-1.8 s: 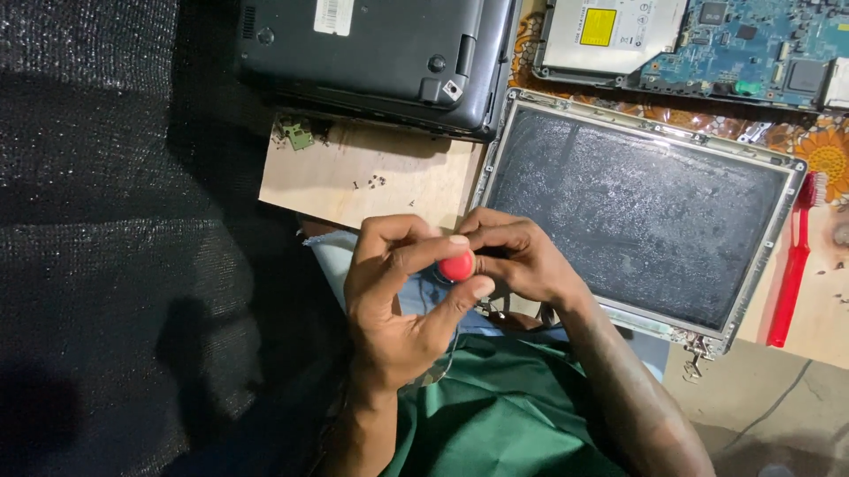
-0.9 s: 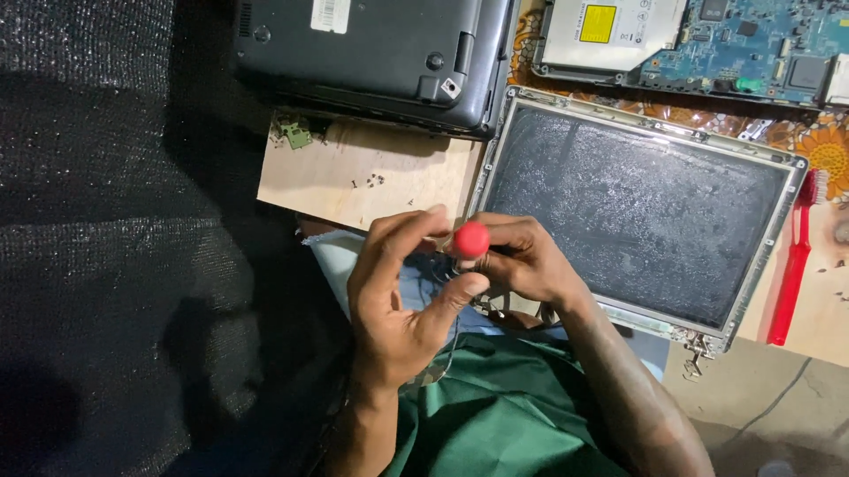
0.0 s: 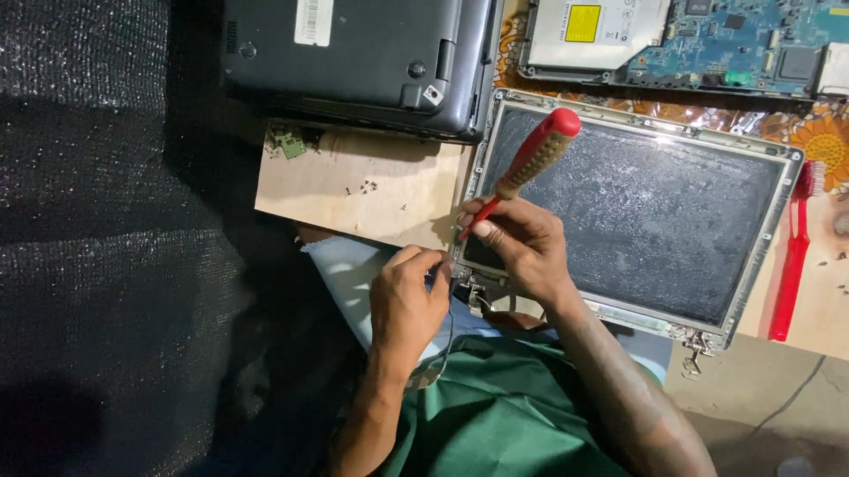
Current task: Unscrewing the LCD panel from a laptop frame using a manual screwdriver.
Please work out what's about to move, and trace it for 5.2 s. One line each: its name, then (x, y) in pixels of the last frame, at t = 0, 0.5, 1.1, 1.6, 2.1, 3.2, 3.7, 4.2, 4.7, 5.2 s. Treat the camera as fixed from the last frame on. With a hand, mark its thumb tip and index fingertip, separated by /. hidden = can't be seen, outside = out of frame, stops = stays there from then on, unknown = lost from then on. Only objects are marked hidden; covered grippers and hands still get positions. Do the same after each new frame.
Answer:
red and tan screwdriver: (511, 183) (522, 174) (651, 250) (657, 256) (627, 257) (611, 262) (606, 262) (600, 263) (572, 258) (518, 265)
left hand: (445, 267)/(448, 262) (452, 265)/(453, 270) (453, 258)/(450, 255) (441, 257)/(445, 255) (404, 219)/(402, 220) (400, 221)/(402, 215) (402, 217)/(406, 214) (400, 218)/(405, 217) (404, 234)/(410, 226) (444, 272)/(451, 274)
right hand: (470, 228)/(465, 213) (476, 224)/(471, 206) (555, 258)/(549, 248) (561, 262)/(555, 254) (540, 270)/(534, 260) (526, 276)/(519, 263) (522, 276)/(515, 264) (519, 275)/(512, 263) (500, 276)/(502, 274) (485, 286)/(504, 294)

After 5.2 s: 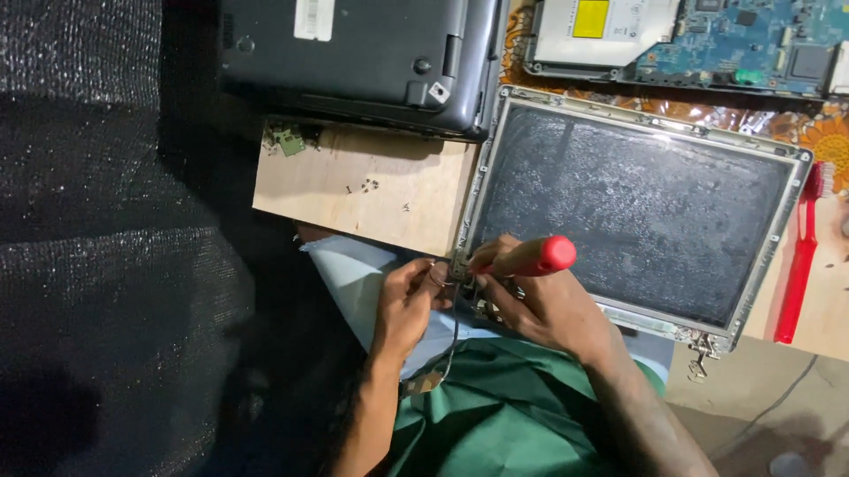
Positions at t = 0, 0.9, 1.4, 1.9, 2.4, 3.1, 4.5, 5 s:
red and tan screwdriver: (517, 261) (438, 310) (430, 325) (432, 309) (401, 300) (299, 236) (292, 193) (293, 191)
left hand: (442, 268)/(449, 271) (409, 272)/(414, 270) (441, 328)/(438, 307) (474, 327)/(419, 304) (407, 335)/(357, 307) (236, 277)/(251, 260) (274, 208)/(242, 202) (285, 210)/(230, 202)
right hand: (483, 282)/(503, 291) (458, 287)/(451, 286) (486, 299)/(451, 287) (452, 319)/(431, 285) (506, 273)/(498, 240) (548, 326)/(545, 307) (543, 317)/(537, 297) (547, 315)/(544, 296)

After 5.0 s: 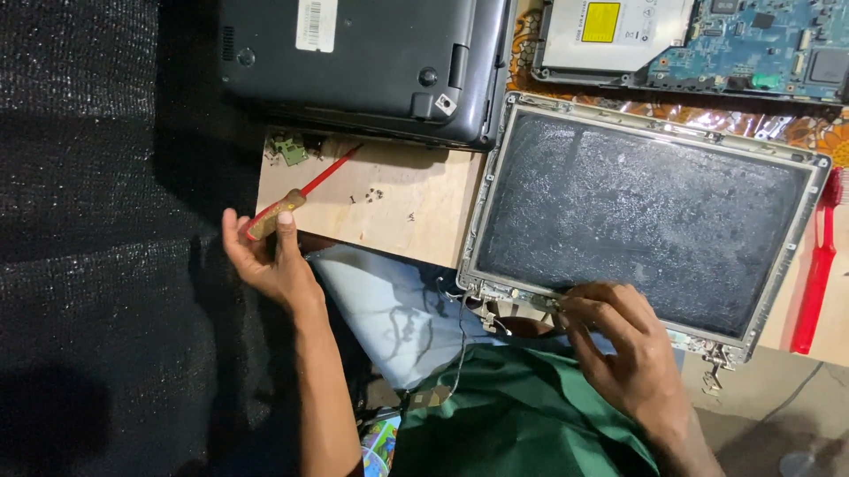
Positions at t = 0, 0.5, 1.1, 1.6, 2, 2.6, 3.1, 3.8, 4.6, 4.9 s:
metal laptop hinge: (486, 313) (486, 313) (486, 313) (486, 313) (486, 313) (486, 313) (489, 312) (489, 312) (491, 321) (461, 340)
left hand: (290, 218)/(234, 210) (448, 309)/(466, 254) (450, 297)/(473, 262) (455, 300)/(471, 264) (456, 302)/(470, 255) (456, 296)/(475, 258) (456, 298)/(472, 258) (456, 300)/(470, 253) (427, 302)/(432, 263) (426, 339)/(426, 319)
right hand: (563, 327)/(560, 308) (561, 324)/(563, 295) (562, 324)/(567, 296) (563, 324)/(566, 299) (562, 325)/(564, 300) (492, 357)/(514, 333) (492, 335)/(493, 320) (500, 337)/(492, 311) (506, 353)/(505, 349) (478, 375)/(483, 381)

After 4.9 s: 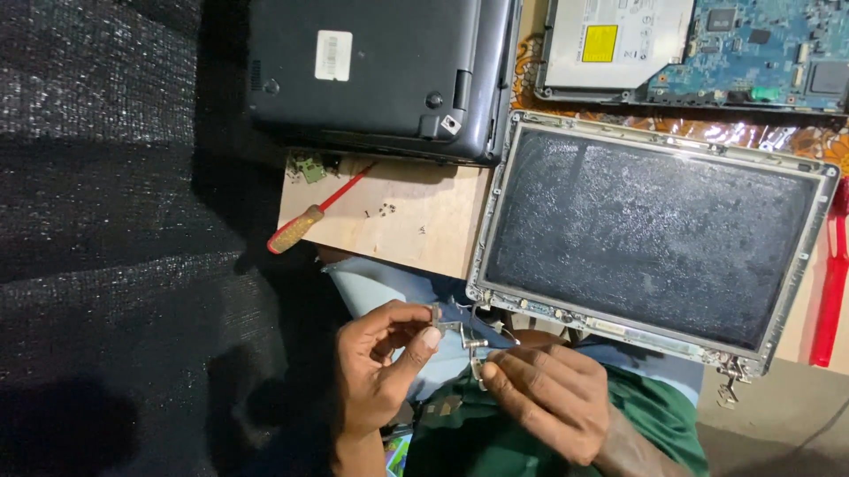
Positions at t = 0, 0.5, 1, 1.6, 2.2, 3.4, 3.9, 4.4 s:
red and tan screwdriver: (318, 211) (318, 211) (318, 211) (318, 211) (314, 214) (768, 468) outside outside
metal laptop hinge: (470, 344) (404, 230) (432, 213) (434, 220) stops
left hand: (435, 340)/(435, 322) (381, 224)/(382, 213) (407, 202)/(411, 191) (398, 213)/(403, 197) (303, 252)/(293, 222) outside/(724, 463) (692, 381)/(716, 348) (693, 365)/(723, 332)
right hand: (483, 375)/(488, 380) (536, 376)/(533, 360) (552, 376)/(549, 360) (565, 378)/(565, 356) (577, 375)/(581, 356) outside/(762, 465) outside outside

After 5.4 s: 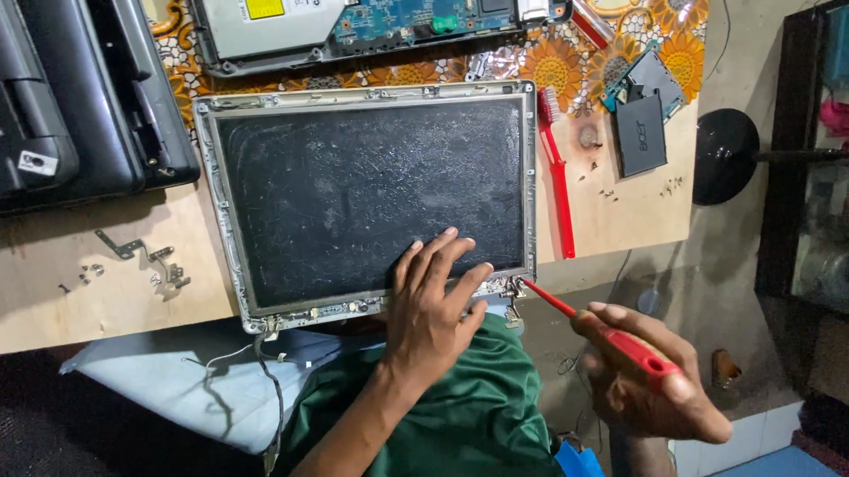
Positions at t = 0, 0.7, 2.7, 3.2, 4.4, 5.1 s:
red and tan screwdriver: (593, 327) (584, 323) (574, 331) (584, 329) (428, 233) (494, 202)
left hand: (478, 300)/(487, 266) (520, 325)/(502, 291) (504, 309)/(503, 281) (512, 309)/(510, 274) (514, 314)/(514, 268) (481, 298)/(488, 278)
right hand: (592, 361)/(672, 379) (613, 383)/(648, 373) (633, 405)/(629, 391) (627, 389)/(677, 390) (504, 297)/(498, 270) (541, 285)/(520, 226)

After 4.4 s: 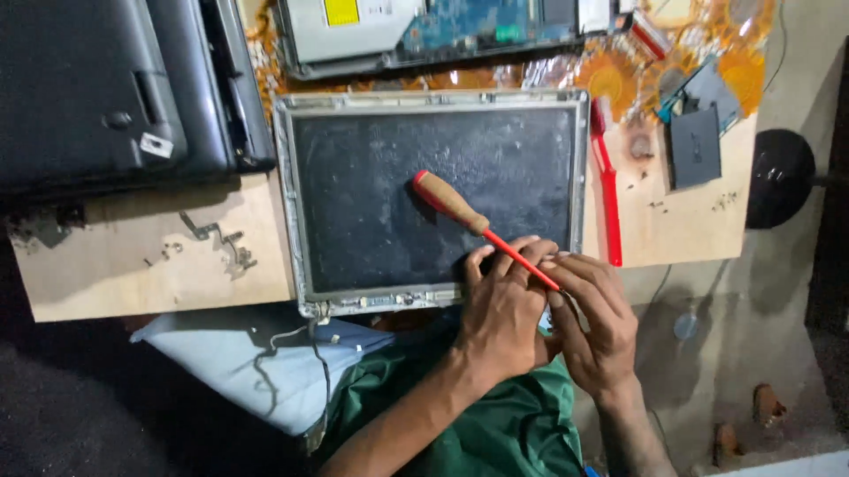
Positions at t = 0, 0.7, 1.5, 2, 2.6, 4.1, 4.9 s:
red and tan screwdriver: (482, 228) (551, 202) (675, 327) (667, 325) (656, 337) stops
left hand: (559, 315)/(562, 270) (536, 292)/(544, 273) (640, 299)/(629, 234) (626, 318)/(629, 303) (610, 329)/(639, 321) (551, 277)/(583, 293) (551, 273)/(583, 279)
right hand: (551, 297)/(548, 269) (591, 287)/(573, 229) (593, 307)/(609, 295) (588, 307)/(599, 289) (584, 313)/(606, 281) (670, 356)/(651, 336) (656, 362)/(649, 312)

